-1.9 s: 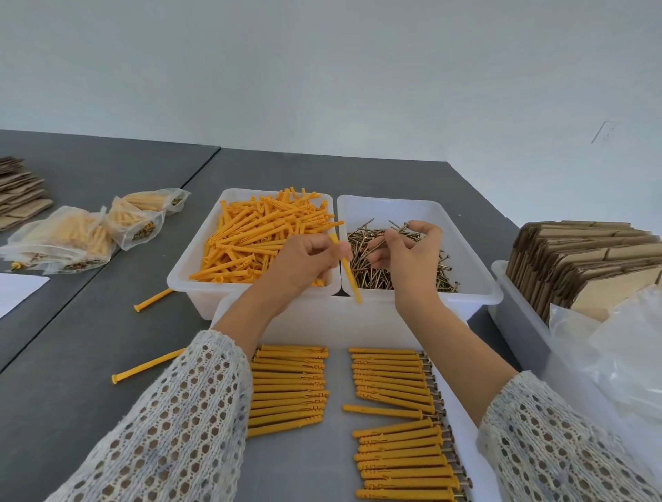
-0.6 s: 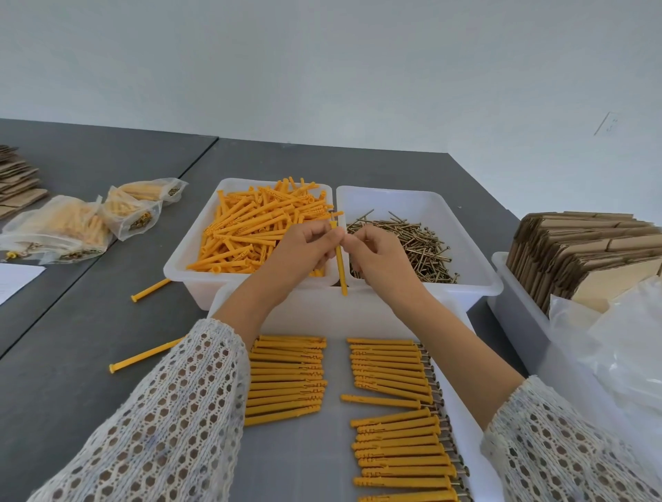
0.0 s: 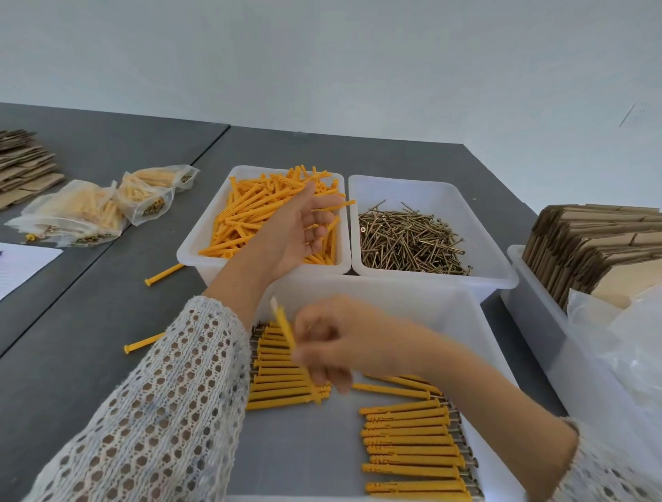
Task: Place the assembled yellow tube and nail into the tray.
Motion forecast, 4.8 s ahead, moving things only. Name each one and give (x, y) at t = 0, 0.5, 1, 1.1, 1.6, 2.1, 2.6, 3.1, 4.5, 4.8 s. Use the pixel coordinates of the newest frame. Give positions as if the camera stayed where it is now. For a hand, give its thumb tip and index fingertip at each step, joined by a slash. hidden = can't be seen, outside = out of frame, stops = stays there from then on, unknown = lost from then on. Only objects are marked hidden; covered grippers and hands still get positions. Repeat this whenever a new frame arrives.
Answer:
yellow plastic tube: (297, 354) (279, 416) (292, 407) stops
metal nail: hidden hidden hidden hidden hidden hidden (399, 235) (413, 213) (354, 224) (360, 220)
left hand: (314, 182)/(344, 203) (322, 193)/(344, 203) (317, 231)/(322, 230) (322, 236)/(321, 235) (326, 224)/(316, 243) (333, 216)/(317, 247) (325, 220)/(339, 208) (327, 224)/(343, 212) (331, 221)/(345, 226) (329, 221)/(343, 227)
right hand: (291, 350)/(308, 358) (286, 398)/(278, 389) (270, 359)/(305, 353) (311, 279)/(338, 299) (401, 249)/(400, 231) (395, 244)/(392, 242) (391, 237)/(390, 240) (400, 218)/(396, 227) (375, 220)/(360, 210) (395, 212)/(376, 209)

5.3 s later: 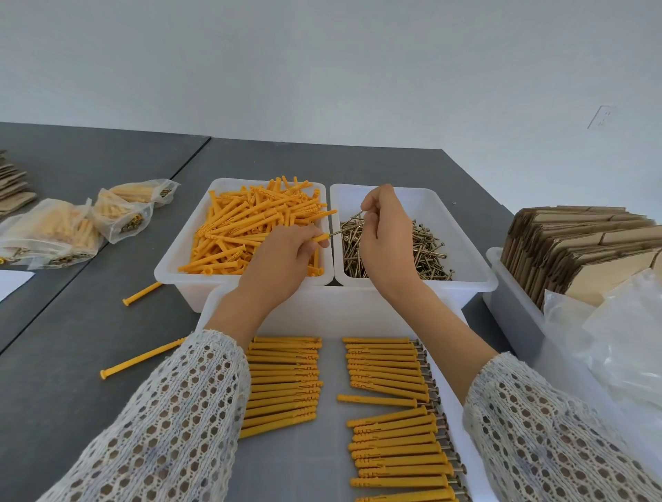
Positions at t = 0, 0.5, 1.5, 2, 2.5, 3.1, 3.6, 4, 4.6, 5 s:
yellow plastic tube: (312, 240) (308, 221) hidden hidden (276, 435) stops
metal nail: (345, 230) (311, 192) hidden hidden hidden hidden hidden hidden hidden hidden
yellow plastic tube: hidden hidden hidden hidden hidden hidden (313, 230) (317, 239) (326, 231) (337, 239)
metal nail: hidden hidden hidden hidden hidden hidden hidden hidden (415, 239) (431, 225)
left hand: (312, 238)/(327, 245) (313, 210)/(326, 207) (286, 196)/(311, 202) (291, 198)/(314, 204) (294, 225)/(314, 228) (306, 249)/(305, 254) (306, 241)/(320, 238) (307, 237)/(327, 234) (318, 240)/(321, 240) (317, 244)/(336, 250)
right hand: (377, 223)/(364, 213) (329, 229)/(332, 221) unknown

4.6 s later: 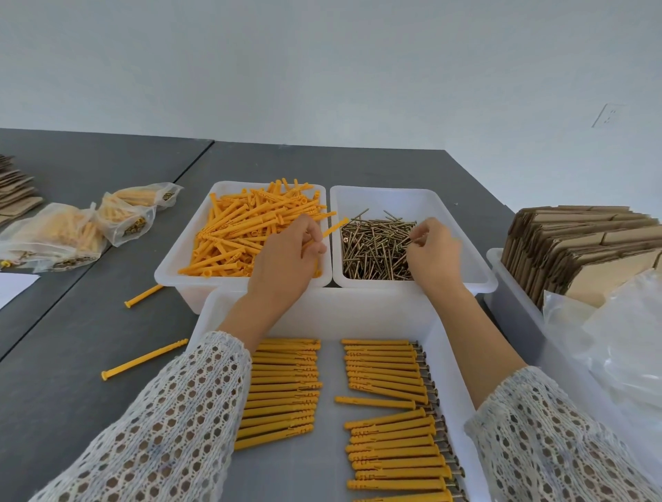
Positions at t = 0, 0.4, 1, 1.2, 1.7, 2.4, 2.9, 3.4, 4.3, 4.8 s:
yellow plastic tube: (325, 233) (336, 240) (337, 240) (336, 238) (345, 233) hidden hidden (272, 452) stops
metal nail: (414, 240) (429, 226) (424, 222) (403, 215) (372, 213) hidden hidden hidden hidden hidden
left hand: (316, 241)/(319, 242) (315, 245)/(334, 252) (318, 245)/(336, 248) (317, 244)/(335, 248) (334, 244)/(350, 254) (296, 211)/(318, 220) (300, 216)/(320, 221) (290, 227)/(308, 233) (313, 245)/(322, 238) (323, 244)/(320, 251)
right hand: (421, 248)/(410, 236) (424, 225)/(433, 218) (422, 220)/(427, 215) (405, 214)/(410, 209) (347, 225)/(344, 238) unknown

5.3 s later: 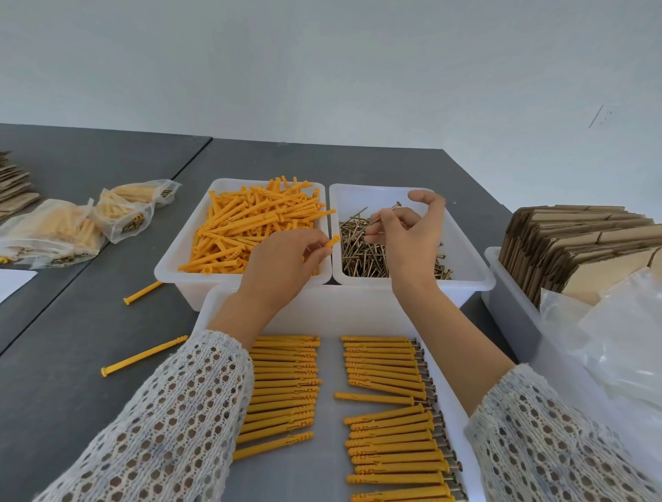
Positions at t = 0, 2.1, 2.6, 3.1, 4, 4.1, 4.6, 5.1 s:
metal nail: (394, 210) (225, 479) hidden hidden hidden hidden hidden hidden
yellow plastic tube: hidden hidden hidden hidden hidden (309, 254) (316, 243) (329, 236)
left hand: (330, 246)/(329, 249) (272, 195)/(307, 210) (285, 201)/(311, 215) (301, 240)/(319, 228) (325, 250)/(315, 258) (324, 248)/(316, 258) (327, 242)/(326, 237) (316, 243)/(318, 236)
right hand: (389, 215)/(407, 197) (242, 456)/(254, 446) unknown

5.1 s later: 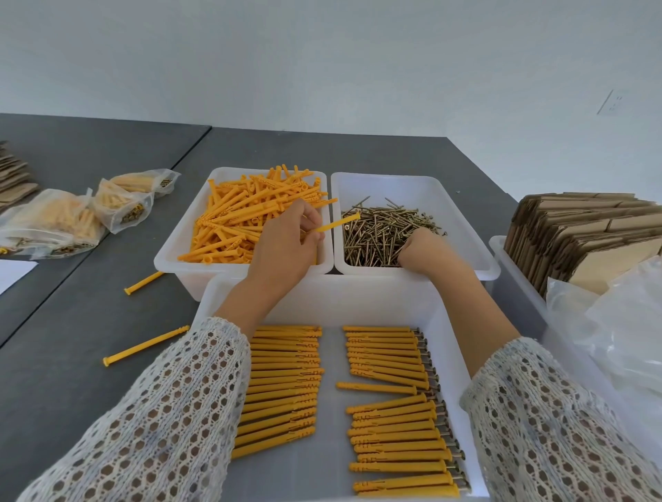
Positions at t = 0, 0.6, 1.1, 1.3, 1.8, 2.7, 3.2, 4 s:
yellow plastic tube: (331, 225) (326, 220) (326, 220) (320, 211) (298, 212) (338, 228) (340, 229) (333, 215)
metal nail: hidden (400, 251) (406, 221) (332, 228) (297, 225) (399, 204) (397, 205) (359, 197)
left hand: (318, 232)/(320, 225) (312, 223)/(323, 228) (312, 221)/(322, 228) (308, 212)/(316, 226) (288, 208)/(303, 217) (323, 229)/(336, 237) (326, 230)/(339, 238) (317, 223)/(330, 231)
right hand: (412, 258)/(413, 255) (416, 253)/(407, 258) (411, 225)/(409, 214) (346, 232)/(345, 224) (310, 239)/(306, 248) (399, 202)/(424, 190) (395, 202)/(420, 188) (368, 210)/(365, 202)

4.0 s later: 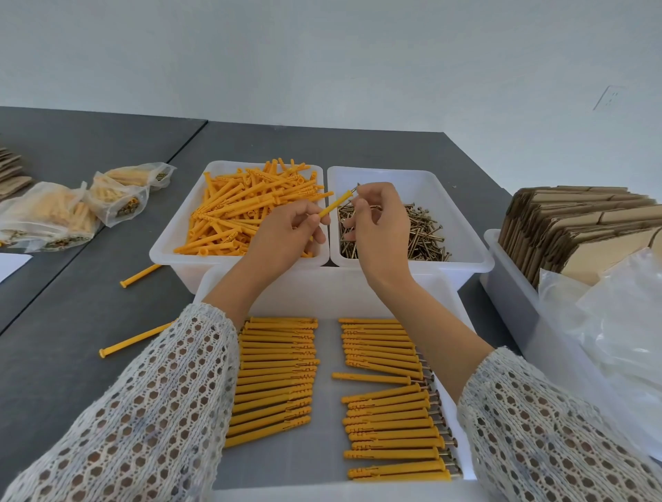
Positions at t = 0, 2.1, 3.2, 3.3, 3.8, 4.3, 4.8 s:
yellow plastic tube: (329, 208) (265, 439) stops
yellow plastic tube: hidden hidden hidden hidden (305, 231) (289, 214) (309, 206)
metal nail: hidden hidden hidden hidden hidden (392, 228) (380, 207)

